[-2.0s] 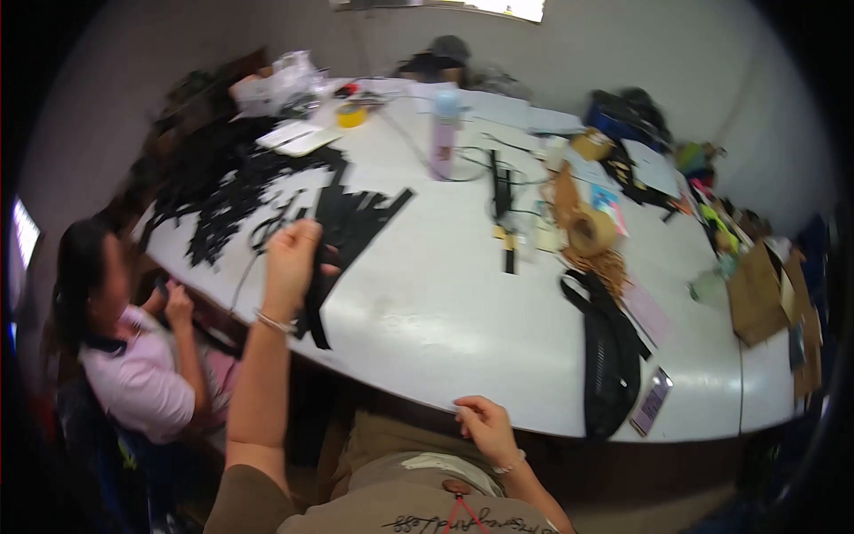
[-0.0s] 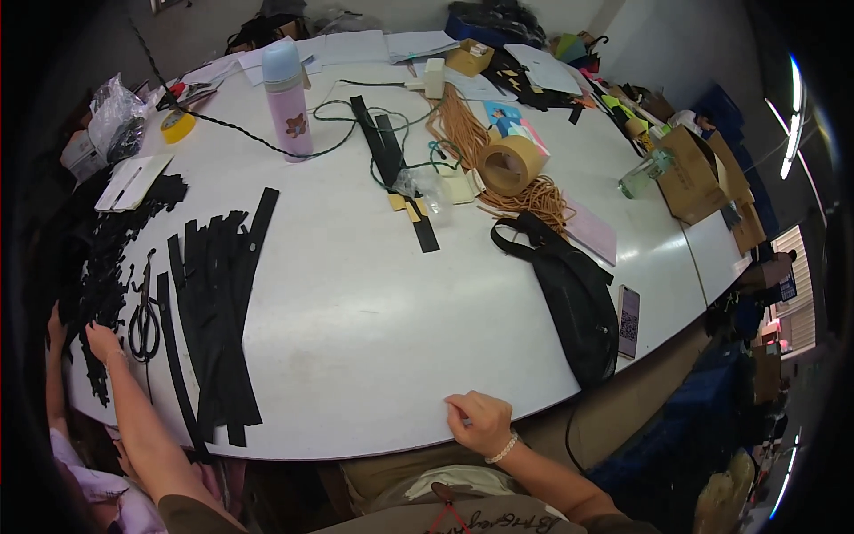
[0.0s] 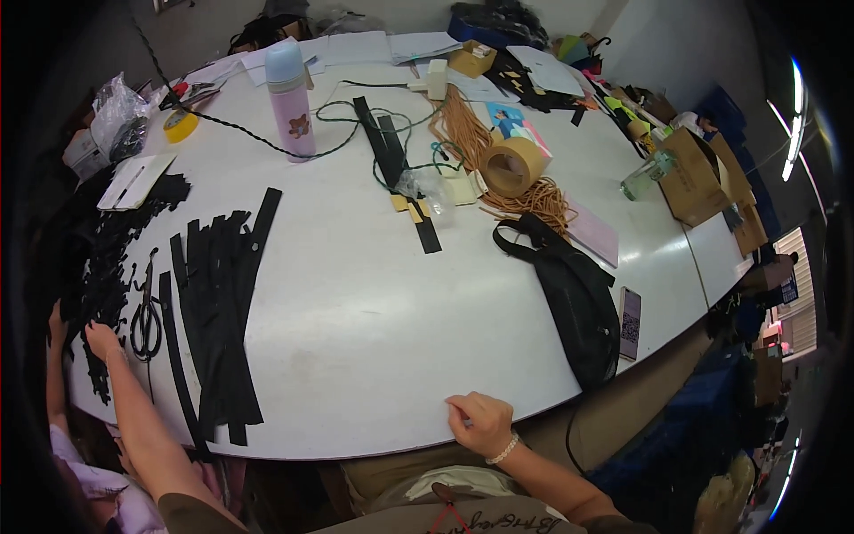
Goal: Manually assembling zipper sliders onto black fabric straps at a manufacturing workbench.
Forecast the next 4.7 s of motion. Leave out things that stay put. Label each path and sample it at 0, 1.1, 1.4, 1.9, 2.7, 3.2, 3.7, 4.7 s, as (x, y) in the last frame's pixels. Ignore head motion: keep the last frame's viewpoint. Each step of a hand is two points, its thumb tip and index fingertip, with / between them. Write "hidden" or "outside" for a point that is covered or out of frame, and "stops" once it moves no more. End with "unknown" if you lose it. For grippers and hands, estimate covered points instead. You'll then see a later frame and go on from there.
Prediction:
bundle of black zipper straps: hidden hidden hidden hidden hidden (38, 273) (134, 378) (497, 336)
left hand: (89, 318)/(86, 324) (394, 260)/(378, 264) (224, 267)/(246, 260) (99, 331)/(103, 324) (51, 392)/(85, 345) unknown

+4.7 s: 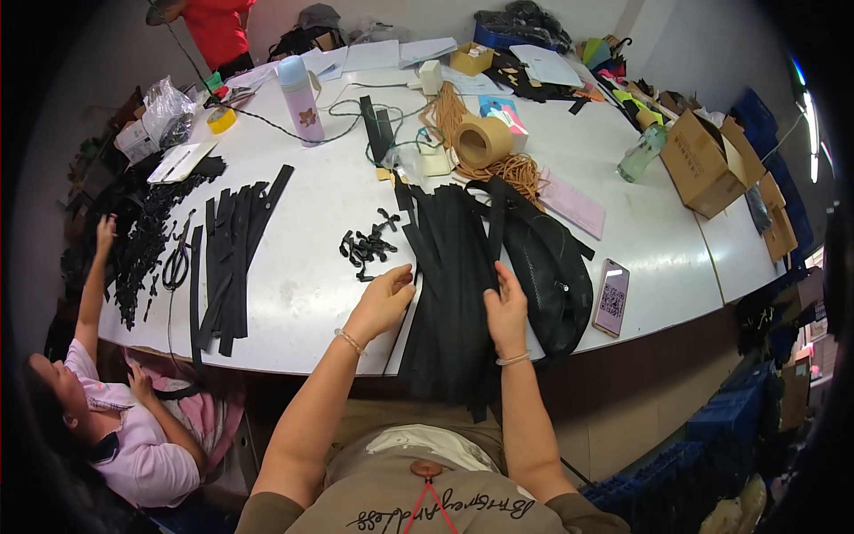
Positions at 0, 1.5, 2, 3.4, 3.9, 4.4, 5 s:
bundle of black zipper straps: (451, 287) (409, 286) stops
single black zipper strap: hidden hidden (404, 275) (396, 380) (393, 373) (390, 385) (382, 367)
left hand: (410, 289)/(407, 269) (143, 410)/(176, 414) (405, 282)/(408, 266) (396, 346)/(395, 343) (385, 350)/(387, 350) (386, 365)/(386, 364) (370, 347)/(371, 346)
right hand: (487, 293)/(495, 264) (464, 266)/(471, 258) (430, 296)/(432, 296) (405, 344)/(405, 343) (398, 347)/(396, 345) (395, 366)/(394, 362) (394, 343)/(391, 339)

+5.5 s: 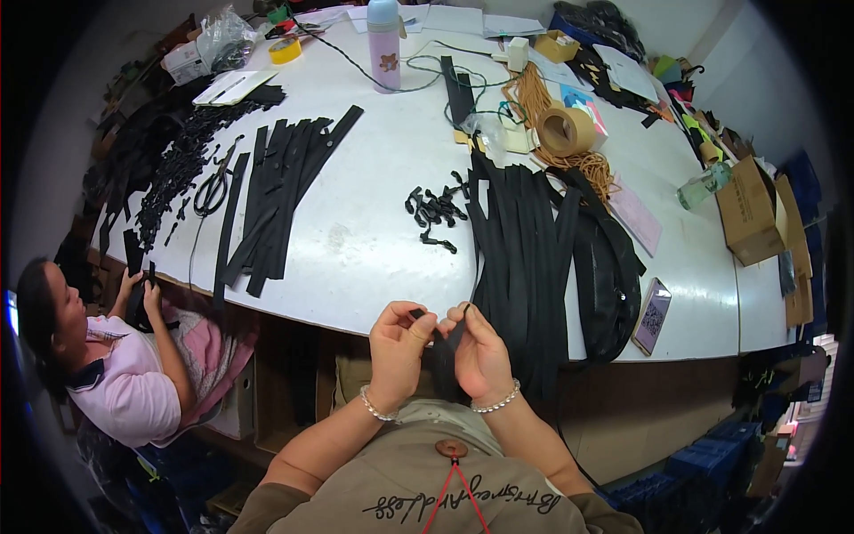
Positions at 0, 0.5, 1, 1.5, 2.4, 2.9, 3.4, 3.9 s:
single black zipper strap: (443, 351) (445, 331) (437, 298) (448, 291) (485, 288) (477, 315) (464, 333) (457, 338)
single black zipper slider: hidden hidden hidden hidden (475, 251) (438, 279) (436, 297) (433, 300)
left hand: (431, 320)/(427, 314) (444, 302)/(444, 291) outside (437, 206)/(449, 192) (471, 250)/(483, 242) (436, 268)/(444, 261) (433, 301)/(435, 284) (434, 317)/(439, 305)
right hand: (473, 311)/(465, 310) (447, 306)/(443, 306) (448, 265)/(453, 261) (454, 264)/(459, 261) (500, 249)/(500, 252) (481, 288)/(484, 279) (464, 307)/(464, 298) (452, 312)/(455, 304)

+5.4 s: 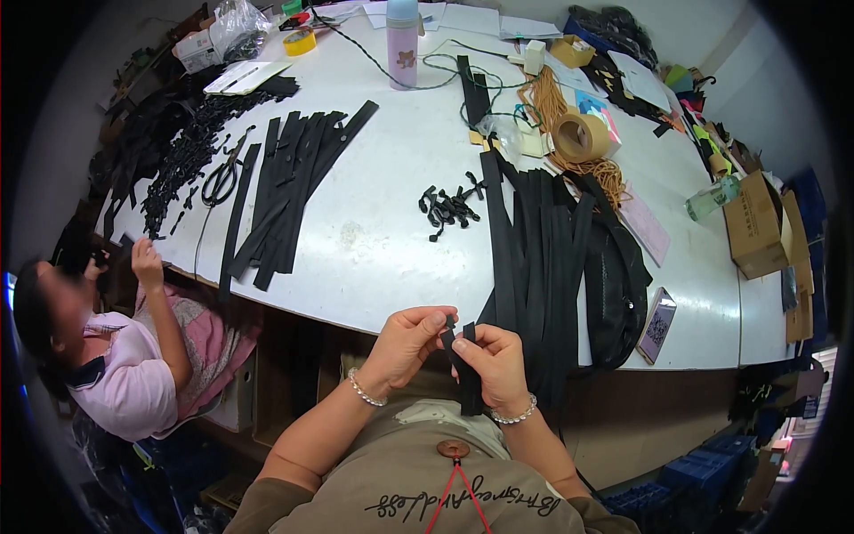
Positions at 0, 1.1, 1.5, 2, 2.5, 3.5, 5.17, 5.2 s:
single black zipper strap: (466, 367) (462, 371) (460, 372) (460, 372) (462, 371) (457, 369) (442, 369) (441, 370)
left hand: (439, 313)/(454, 313) (439, 321)/(453, 322) (439, 321)/(453, 322) (441, 323)/(454, 324) (443, 325)/(453, 323) (442, 335)/(449, 324) (434, 334)/(443, 326) (433, 334)/(442, 327)

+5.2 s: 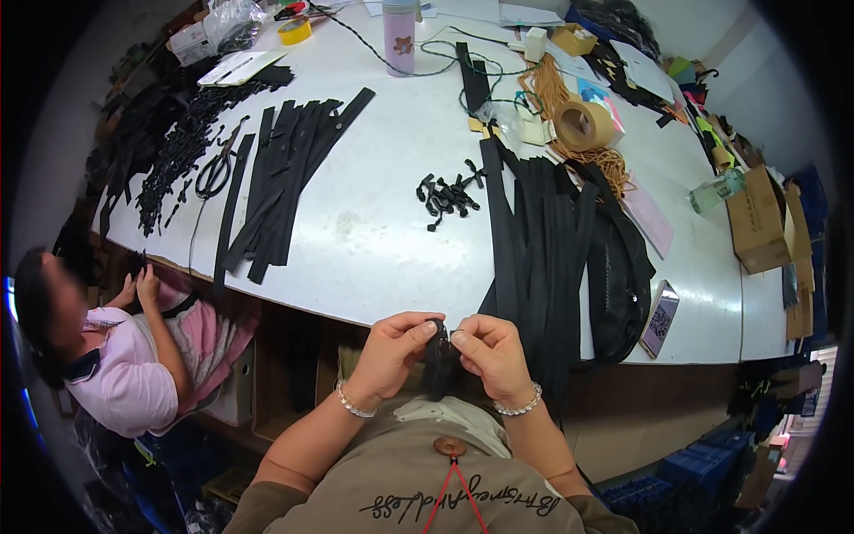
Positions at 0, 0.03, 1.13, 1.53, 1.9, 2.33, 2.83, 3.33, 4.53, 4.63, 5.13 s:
left hand: (432, 328)/(442, 320) (431, 328)/(441, 321) (429, 334)/(434, 334) (434, 340)/(432, 340) (433, 341)/(429, 341) (426, 321)/(427, 322) (432, 326)/(433, 327) (433, 327)/(431, 329) (431, 321)/(431, 325) (431, 323)/(430, 327) (439, 333)/(441, 325)
right hand: (456, 339)/(457, 345) (456, 340)/(457, 346) (446, 347)/(452, 359) (446, 354)/(455, 362) (444, 351)/(450, 358) (444, 340)/(439, 343) (445, 340)/(450, 351) (445, 348)/(452, 358) (444, 339)/(449, 348) (443, 341)/(450, 349) (451, 334)/(453, 346)

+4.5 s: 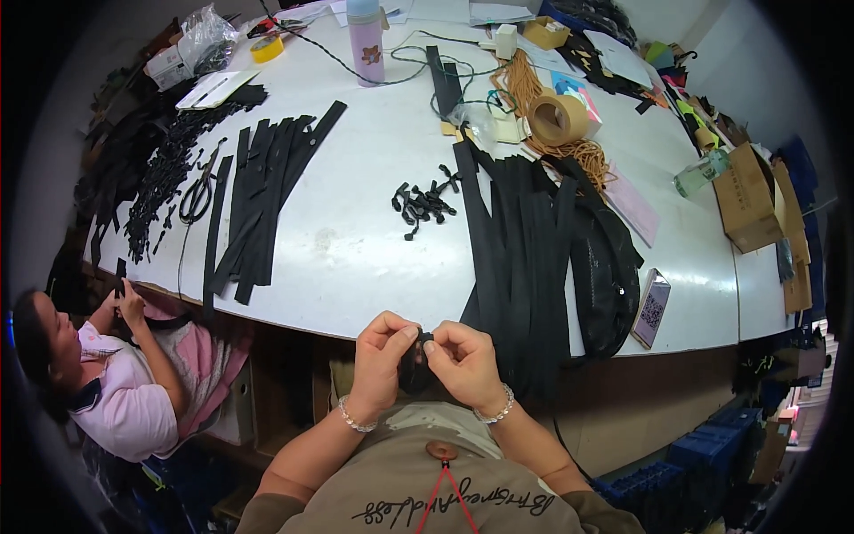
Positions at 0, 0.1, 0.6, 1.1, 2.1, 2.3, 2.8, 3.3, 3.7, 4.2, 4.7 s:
single black zipper strap: (415, 370) (414, 370) (427, 366) (427, 365) (429, 367) (425, 368) (423, 376) (421, 379) (420, 384) (418, 397) (422, 381)
single black zipper slider: (420, 334) (419, 334) (426, 334) (429, 330) (436, 325) (434, 340) (428, 345) (425, 348) (428, 354) (425, 366) (423, 354)
left hand: (412, 330)/(412, 334) (412, 332)/(411, 336) (422, 341)/(423, 333) (423, 342)/(426, 323) (425, 350)/(430, 338) (424, 351)/(430, 337) (420, 343)/(430, 339) (420, 347)/(427, 342) (420, 354)/(427, 351) (417, 368)/(425, 360) (416, 371)/(413, 356)
right hand: (427, 347)/(433, 355) (426, 348)/(434, 356) (433, 341)/(436, 353) (435, 341)/(440, 351) (442, 343)/(442, 347) (441, 351)/(444, 354) (434, 354)/(447, 366) (434, 360)/(447, 371) (432, 364)/(445, 376) (429, 377)/(436, 387) (434, 364)/(429, 363)

